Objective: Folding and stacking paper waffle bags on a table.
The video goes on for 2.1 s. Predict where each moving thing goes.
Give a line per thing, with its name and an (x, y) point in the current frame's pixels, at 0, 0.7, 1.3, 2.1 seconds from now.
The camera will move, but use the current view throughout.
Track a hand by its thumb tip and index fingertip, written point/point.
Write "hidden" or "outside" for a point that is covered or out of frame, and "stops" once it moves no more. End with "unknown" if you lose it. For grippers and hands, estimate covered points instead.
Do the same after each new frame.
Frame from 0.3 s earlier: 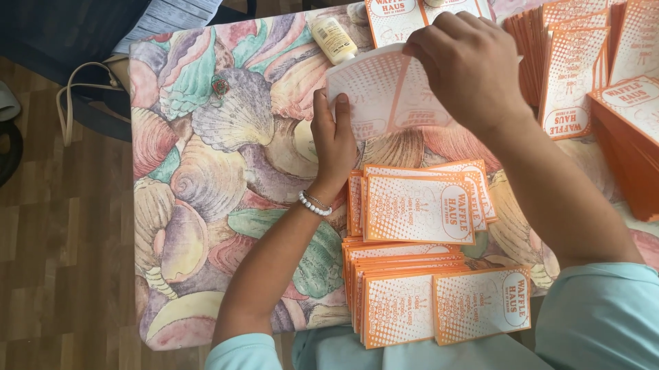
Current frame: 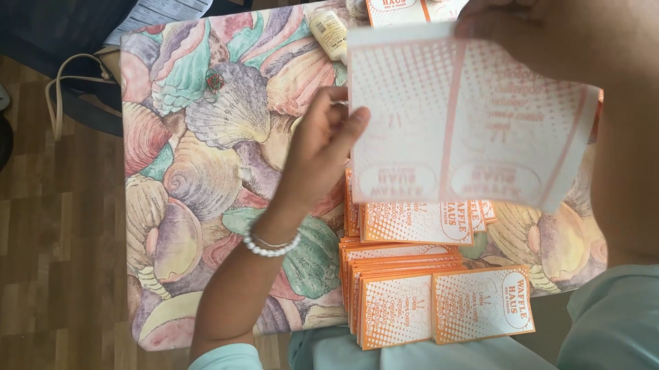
unfolded white and orange waffle bag sheet: (465, 118) (407, 160) stops
left hand: (365, 115)/(364, 101) (352, 118)/(355, 114) stops
right hand: (471, 20)/(471, 27) (389, 110)/(386, 106) (394, 110)/(391, 107) (408, 107)/(397, 110)

